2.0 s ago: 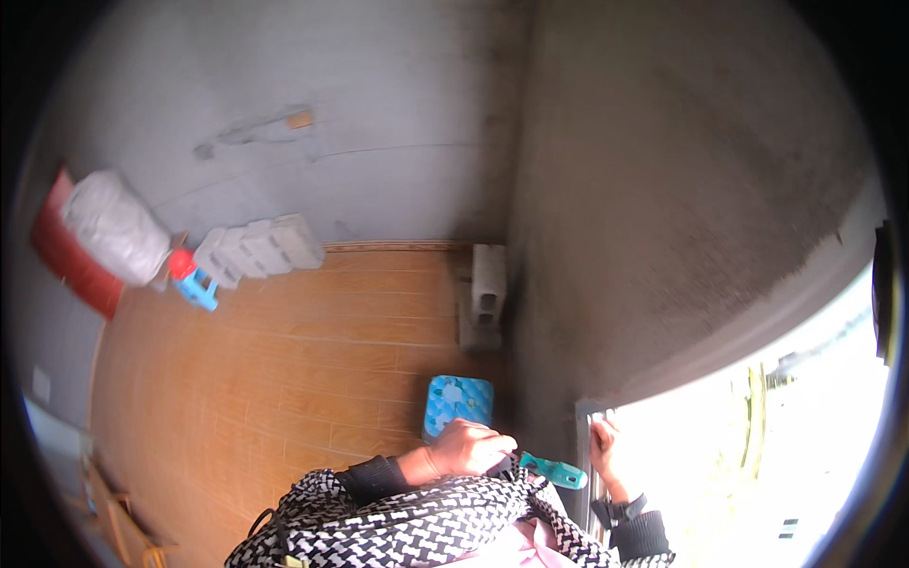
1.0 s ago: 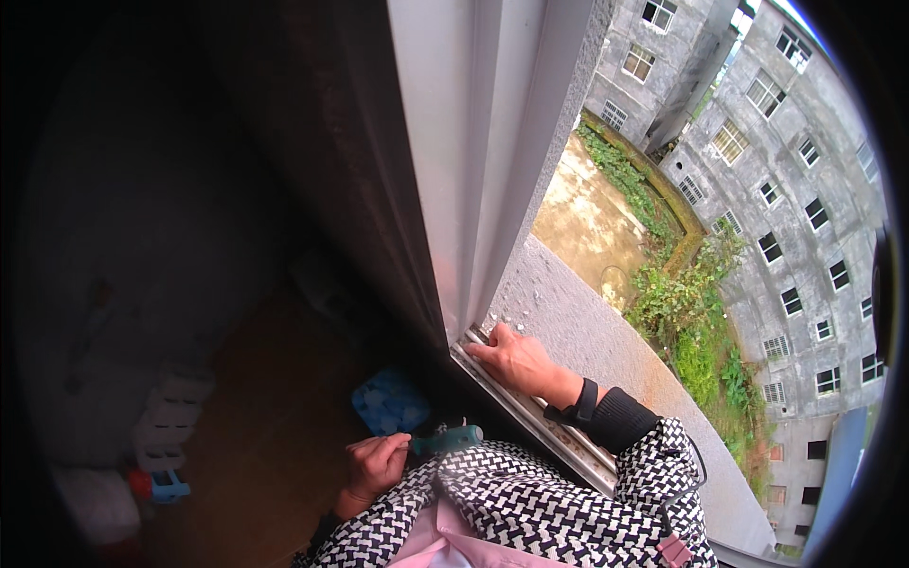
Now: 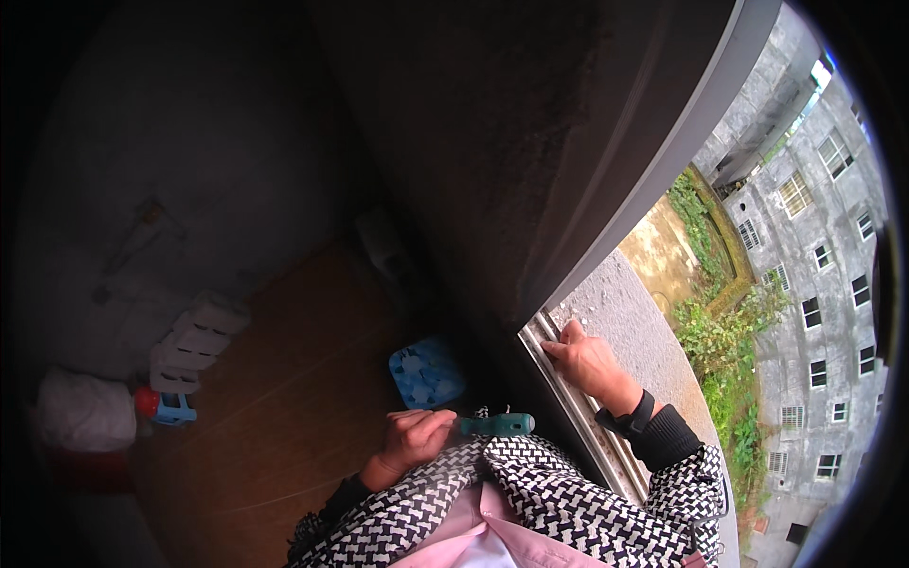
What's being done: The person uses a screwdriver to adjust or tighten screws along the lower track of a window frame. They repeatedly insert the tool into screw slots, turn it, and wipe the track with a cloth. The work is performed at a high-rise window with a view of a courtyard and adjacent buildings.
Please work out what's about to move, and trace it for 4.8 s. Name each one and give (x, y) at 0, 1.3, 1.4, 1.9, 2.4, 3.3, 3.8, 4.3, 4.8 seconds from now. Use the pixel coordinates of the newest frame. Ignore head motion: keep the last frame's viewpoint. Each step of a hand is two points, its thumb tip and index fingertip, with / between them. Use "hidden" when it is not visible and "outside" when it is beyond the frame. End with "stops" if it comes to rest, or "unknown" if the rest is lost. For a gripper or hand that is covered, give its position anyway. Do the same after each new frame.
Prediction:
green-handled flathead screwdriver: (463, 426) (457, 423) (458, 422) (455, 426) (457, 426) (505, 396) (585, 422) (586, 415) (559, 376)
left hand: (449, 419)/(452, 415) (443, 417)/(448, 413) (445, 417)/(449, 412) (440, 422)/(444, 418) (444, 421)/(448, 417) (488, 396)/(496, 391) (514, 367)/(529, 347) (515, 364)/(527, 337) (514, 368)/(522, 333)
right hand: (557, 355)/(545, 345) (549, 342)/(548, 339) (547, 336)/(548, 335) (596, 275)/(588, 267) (610, 285)/(605, 258) (517, 430)/(510, 398) (586, 441)/(589, 424) (587, 428)/(590, 408) (562, 396)/(560, 374)

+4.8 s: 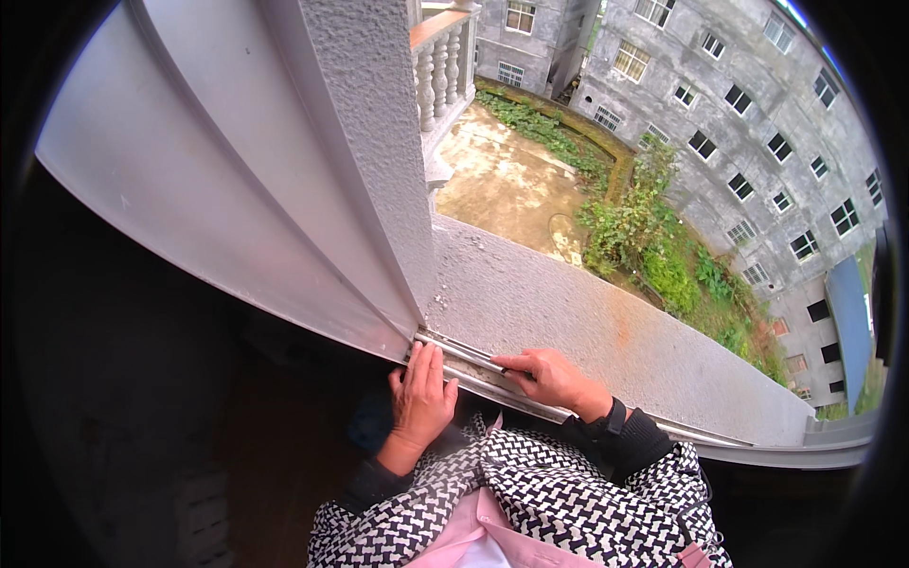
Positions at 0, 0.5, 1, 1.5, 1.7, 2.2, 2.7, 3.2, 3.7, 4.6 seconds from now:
green-handled flathead screwdriver: (497, 364) (546, 352) (537, 379) (499, 364) (499, 368) (530, 379) (500, 368) (522, 377) (542, 348) (494, 365)
left hand: (453, 383)/(438, 349) (448, 392)/(440, 358) (445, 401)/(441, 368) (443, 402)/(442, 370) (442, 402)/(441, 370) (441, 403)/(442, 370) (439, 407)/(440, 372) (437, 411)/(441, 375) stops
right hand: (512, 379)/(496, 361) (556, 358)/(540, 349) (551, 391)/(534, 371) (516, 379)/(502, 362) (512, 380)/(499, 364) (544, 396)/(530, 378) (512, 376)/(501, 361) (529, 393)/(517, 375) (538, 362)/(530, 352) (503, 376)/(494, 366)

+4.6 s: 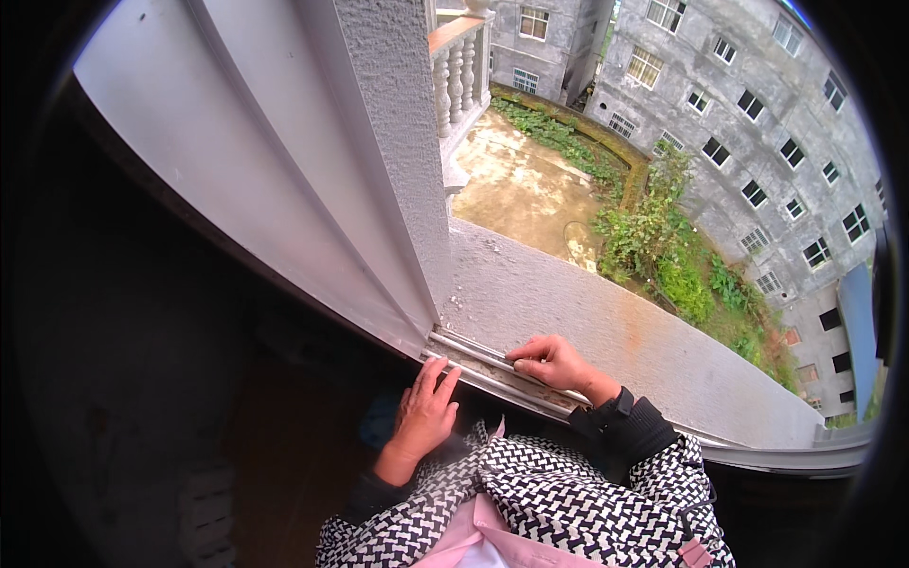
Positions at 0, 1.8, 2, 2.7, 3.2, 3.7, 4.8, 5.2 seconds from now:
green-handled flathead screwdriver: (508, 358) (498, 359) (511, 360) (500, 357) (532, 373) (539, 347) (518, 368) (532, 352)
right hand: (517, 368)/(508, 359) (517, 378)/(507, 365) (517, 368)/(508, 358) (514, 370)/(505, 360) (542, 386)/(533, 374) (535, 357)/(527, 349) (525, 381)/(516, 371) (532, 360)/(524, 348)

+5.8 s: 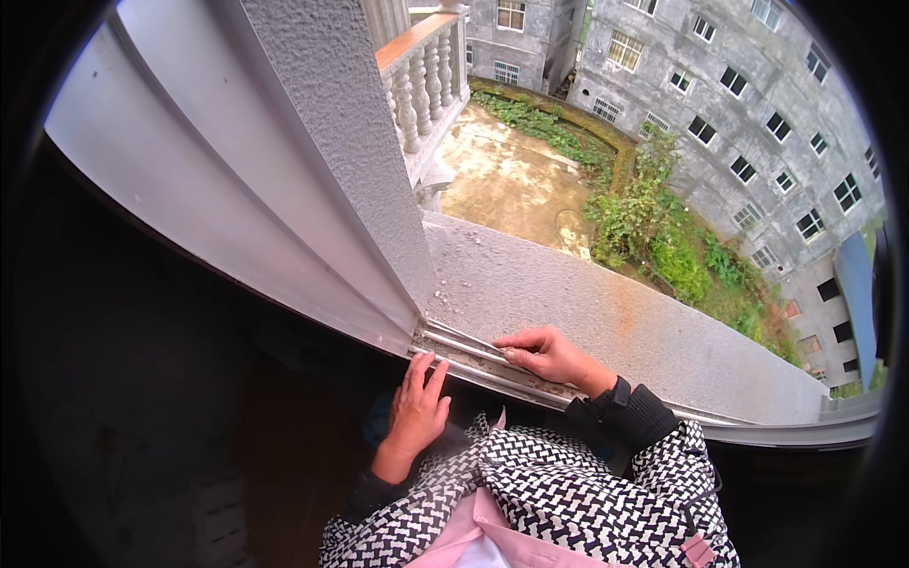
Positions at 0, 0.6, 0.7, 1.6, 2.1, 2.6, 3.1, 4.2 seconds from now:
green-handled flathead screwdriver: (500, 349) (484, 344) (514, 337) (519, 352) (515, 347) (479, 359) (507, 374) (451, 413)
right hand: (507, 350)/(495, 340) (499, 357)/(489, 345) (513, 349)/(504, 340) (529, 362)/(520, 352) (514, 364)/(504, 352) (490, 371)/(487, 361) (517, 385)/(510, 373) (466, 369)/(460, 363)

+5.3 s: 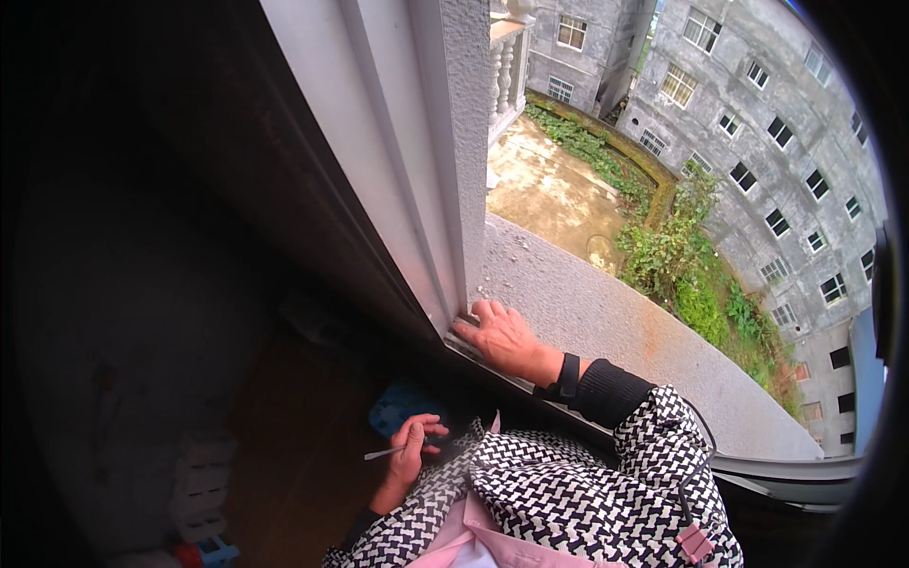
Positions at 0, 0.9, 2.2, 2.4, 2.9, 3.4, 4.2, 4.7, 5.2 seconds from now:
green-handled flathead screwdriver: (418, 444) (477, 400) (503, 359) (501, 356) (508, 352) (501, 345) (498, 374) (505, 339) (501, 328)
left hand: (416, 422)/(434, 418) (449, 366)/(490, 383) (404, 415)/(431, 422) (405, 413)/(431, 421) unknown
right hand: (476, 339)/(460, 329) (518, 401)/(486, 363) (505, 375)/(492, 354) (502, 376)/(488, 354) (514, 370)/(496, 350) (511, 369)/(491, 348) (501, 387)/(480, 359) (506, 361)/(492, 335) (508, 346)/(493, 326)

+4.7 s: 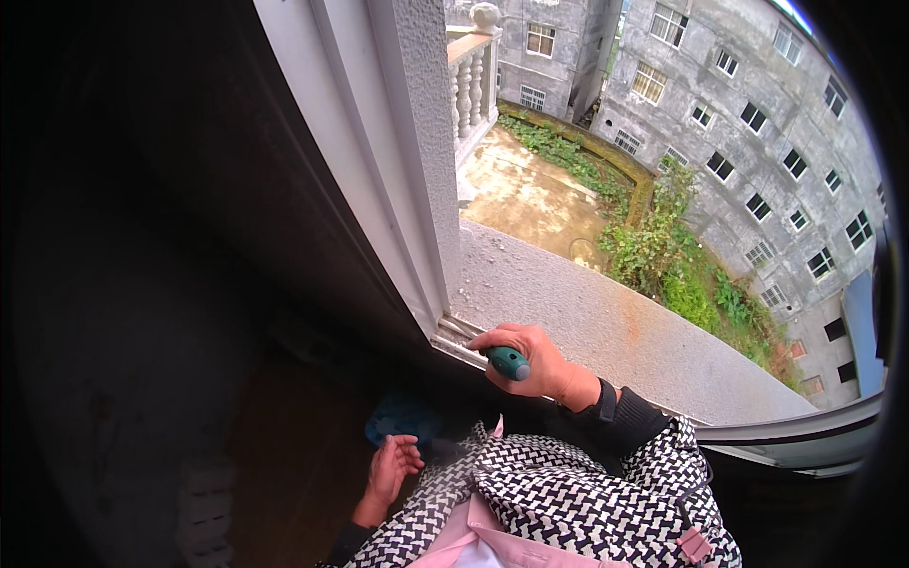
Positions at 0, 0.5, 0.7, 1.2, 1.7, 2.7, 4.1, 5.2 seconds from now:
green-handled flathead screwdriver: (486, 351) (482, 340) (489, 343) (479, 351) (493, 392) (413, 470) (410, 485) (411, 484)
left hand: (385, 434)/(413, 439) (385, 438)/(413, 443) (383, 436)/(411, 441) (382, 438)/(410, 443) (423, 435)/(424, 418) (419, 478)/(418, 471) (414, 489)/(415, 484) (420, 489)/(419, 482)
right hand: (490, 371)/(473, 347) (490, 357)/(473, 339) (490, 355)/(473, 338) (488, 370)/(470, 351) (503, 414)/(474, 395) (472, 367)/(451, 362) (466, 375)/(466, 368) (481, 362)/(455, 354)

